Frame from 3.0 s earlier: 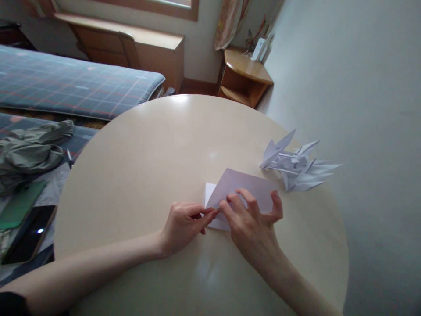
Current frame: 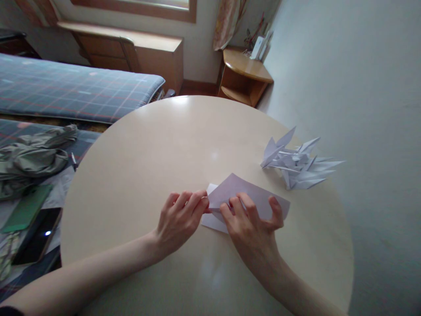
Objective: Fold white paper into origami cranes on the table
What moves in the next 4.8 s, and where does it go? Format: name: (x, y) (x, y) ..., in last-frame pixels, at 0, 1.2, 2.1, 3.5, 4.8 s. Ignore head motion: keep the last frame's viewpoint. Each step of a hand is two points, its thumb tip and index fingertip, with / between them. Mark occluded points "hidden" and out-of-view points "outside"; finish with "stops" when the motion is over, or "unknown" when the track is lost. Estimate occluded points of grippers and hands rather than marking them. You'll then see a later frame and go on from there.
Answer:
partly folded white paper sheet: (237, 195) (235, 196) (239, 196) (236, 192) (227, 190)
left hand: (211, 205)/(207, 203) (213, 211)/(213, 209) (215, 209)/(215, 211) (216, 212)/(218, 213) (212, 210)/(211, 215)
right hand: (232, 206)/(225, 211) (235, 204)/(227, 210) (243, 222)/(222, 197) (226, 204)/(221, 213) (252, 215)/(242, 208)

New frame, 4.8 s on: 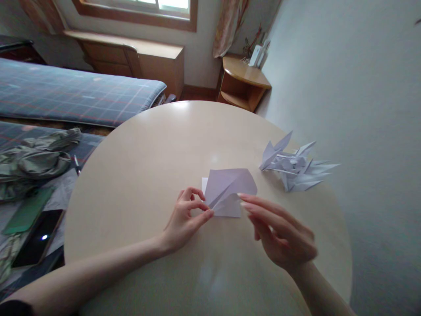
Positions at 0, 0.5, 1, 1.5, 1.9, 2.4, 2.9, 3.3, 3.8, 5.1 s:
partly folded white paper sheet: (227, 191) (223, 197) stops
left hand: (213, 211)/(212, 215) (209, 217)/(209, 221) (215, 213)/(218, 209) (214, 217)/(221, 215) (213, 217)/(220, 213) (217, 224)/(219, 209) (216, 224)/(221, 206) (216, 224)/(220, 205) (216, 224)/(219, 204) (215, 230)/(226, 218)
right hand: (251, 215)/(241, 207) (229, 207)/(225, 179) (225, 204)/(222, 178) (224, 201)/(222, 177) (225, 204)/(226, 174) (227, 201)/(223, 181) (226, 201)/(222, 179) (227, 198)/(222, 178) (228, 197)/(223, 179) (237, 199)/(227, 173)

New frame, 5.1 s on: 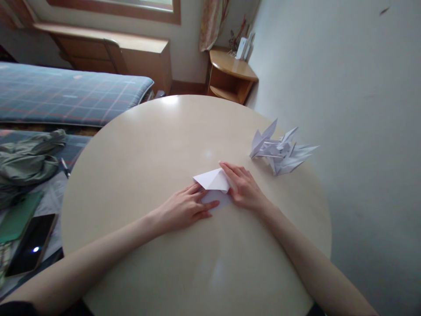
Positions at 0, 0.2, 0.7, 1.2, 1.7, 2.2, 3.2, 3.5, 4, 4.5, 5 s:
partly folded white paper sheet: (216, 185) (215, 185) (215, 194) (227, 220) (220, 232) (227, 239) (233, 240) (234, 239) (232, 239) (233, 243) (233, 242)
left hand: (211, 215)/(221, 204) (210, 216)/(219, 205) (214, 181)/(212, 172) (215, 171)/(209, 182) (218, 172)/(214, 184) (223, 177)/(218, 181) (221, 177)/(216, 188) (221, 177)/(219, 187) (219, 176)/(216, 184) (219, 174)/(214, 186) (219, 192)/(210, 195)
right hand: (231, 186)/(219, 162) (228, 187)/(220, 163) (221, 188)/(214, 173) (238, 172)/(213, 180) (222, 192)/(210, 193) (222, 194)/(214, 205) (219, 197)/(211, 194) (220, 197)/(209, 194) (220, 198)/(210, 197) (223, 192)/(210, 198) (225, 190)/(216, 198)

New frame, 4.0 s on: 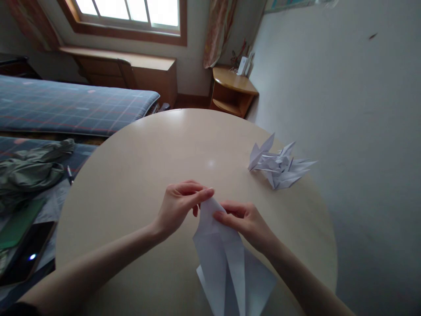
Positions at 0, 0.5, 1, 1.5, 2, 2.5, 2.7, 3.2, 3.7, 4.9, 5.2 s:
partly folded white paper sheet: (225, 258) (226, 263) (226, 262) (234, 258) (234, 257) (217, 257) (219, 257) (222, 258) (220, 257) (201, 271) (203, 272)
left hand: (213, 190)/(211, 198) (214, 188)/(209, 200) (213, 206)/(205, 209) (208, 207)/(201, 223) (209, 214)/(199, 231) (209, 220)/(194, 237) (208, 220)/(195, 238) (207, 219)/(194, 237) (207, 219)/(193, 236) (216, 217)/(212, 223) (212, 213)/(213, 222)
right hand: (214, 213)/(205, 211) (217, 207)/(205, 212) (219, 205)/(211, 212) (217, 207)/(210, 215) (216, 212)/(209, 216) (215, 229)/(216, 230) (216, 222)/(218, 229) (218, 221)/(217, 228) (220, 220)/(218, 226) (208, 234)/(215, 242) (209, 229)/(216, 242)

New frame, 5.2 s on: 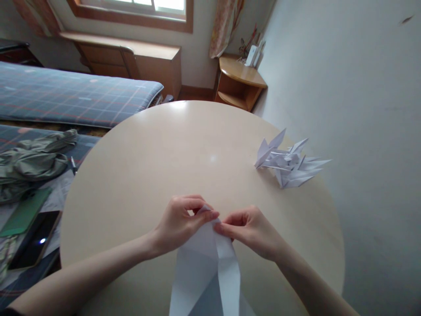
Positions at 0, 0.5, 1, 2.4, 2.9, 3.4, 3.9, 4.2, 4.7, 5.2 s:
partly folded white paper sheet: (208, 270) (207, 268) (204, 269) (201, 267) (195, 267) (199, 266) (200, 257) (200, 261) (202, 260) (218, 247)
left hand: (217, 211)/(218, 220) (215, 208)/(216, 215) (220, 217)/(218, 224) (217, 215)/(220, 219) (217, 217)/(222, 223) (218, 213)/(219, 217) (212, 201)/(207, 204) (212, 203)/(208, 207) (210, 201)/(210, 204) (210, 202)/(214, 208)
right hand: (214, 227)/(221, 240) (216, 229)/(231, 249) (216, 236)/(232, 253) (220, 236)/(235, 252) (221, 245)/(240, 254) (220, 238)/(235, 250) (226, 244)/(220, 242) (224, 250)/(223, 249) (223, 249)/(222, 241) (227, 216)/(226, 218)

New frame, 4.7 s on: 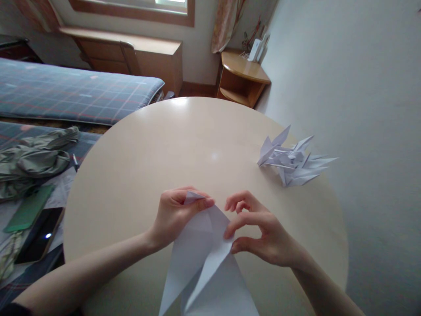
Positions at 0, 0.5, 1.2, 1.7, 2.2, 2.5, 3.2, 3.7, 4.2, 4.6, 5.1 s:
partly folded white paper sheet: (205, 259) (221, 246) (231, 234) (232, 235) (230, 235) (228, 238) (232, 236) (228, 232) (233, 236) (234, 234) (235, 233)
left hand: (213, 200)/(212, 203) (212, 201)/(217, 206) (217, 221)/(220, 198) (211, 215)/(216, 203) (211, 207)/(213, 202) (206, 208)/(209, 201) (213, 212)/(213, 202) (210, 208)/(215, 204) (207, 214)/(221, 213) stops
right hand: (225, 248)/(225, 240) (229, 214)/(229, 217) (244, 203)/(240, 209) (243, 203)/(241, 210) (244, 204)/(240, 210) (239, 206)/(237, 190) (244, 205)/(241, 210) (254, 207)/(241, 211) (249, 212)/(247, 214) (249, 208)/(250, 203) (250, 209)/(250, 210)

